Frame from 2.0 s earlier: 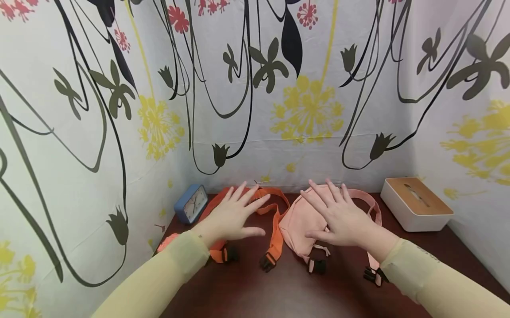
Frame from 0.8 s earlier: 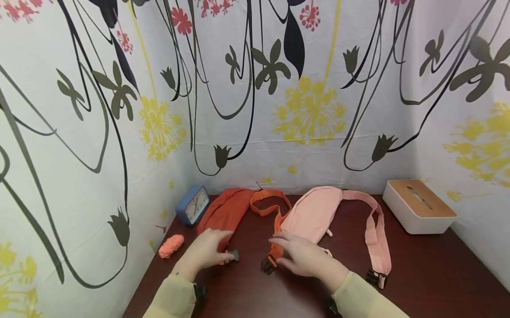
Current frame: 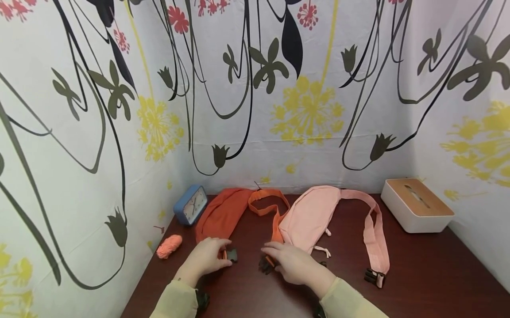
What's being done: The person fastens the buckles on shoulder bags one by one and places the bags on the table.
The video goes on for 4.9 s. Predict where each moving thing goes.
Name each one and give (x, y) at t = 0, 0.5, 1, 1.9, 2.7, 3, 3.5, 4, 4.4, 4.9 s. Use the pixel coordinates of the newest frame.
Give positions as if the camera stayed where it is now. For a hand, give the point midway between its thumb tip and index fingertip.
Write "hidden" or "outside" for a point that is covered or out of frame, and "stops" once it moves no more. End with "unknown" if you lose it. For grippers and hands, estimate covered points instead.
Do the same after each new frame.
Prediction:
right hand: (273, 258) (273, 259) (264, 262) (262, 260) (252, 254) (251, 254) (251, 254) (250, 255) (247, 255) (245, 255)

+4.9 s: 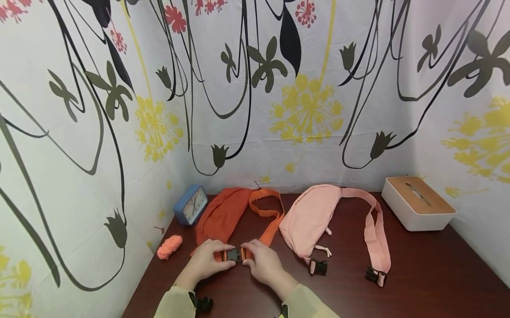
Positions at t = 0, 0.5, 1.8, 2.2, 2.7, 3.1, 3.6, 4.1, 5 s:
left hand: (240, 256) (240, 256) (239, 255) (239, 255) (239, 255) (240, 254) (246, 247) (266, 245) (298, 247)
right hand: (246, 255) (244, 255) (238, 258) (238, 258) (238, 258) (239, 255) (255, 246) (274, 238) (357, 231)

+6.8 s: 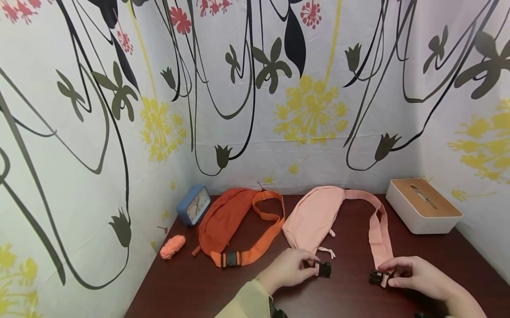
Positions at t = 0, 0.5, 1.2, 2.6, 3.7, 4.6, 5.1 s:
right hand: (390, 276) (383, 269) (368, 259) (346, 256) (344, 258) (340, 260) (338, 260)

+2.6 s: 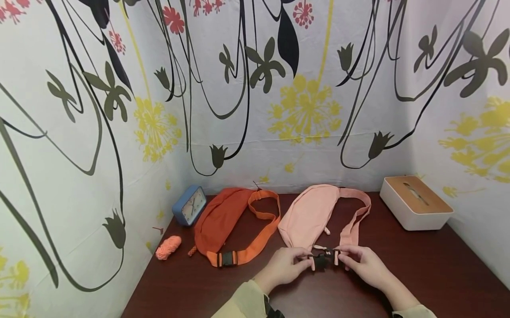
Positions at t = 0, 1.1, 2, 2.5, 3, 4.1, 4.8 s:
right hand: (341, 254) (339, 256) (335, 257) (333, 258) stops

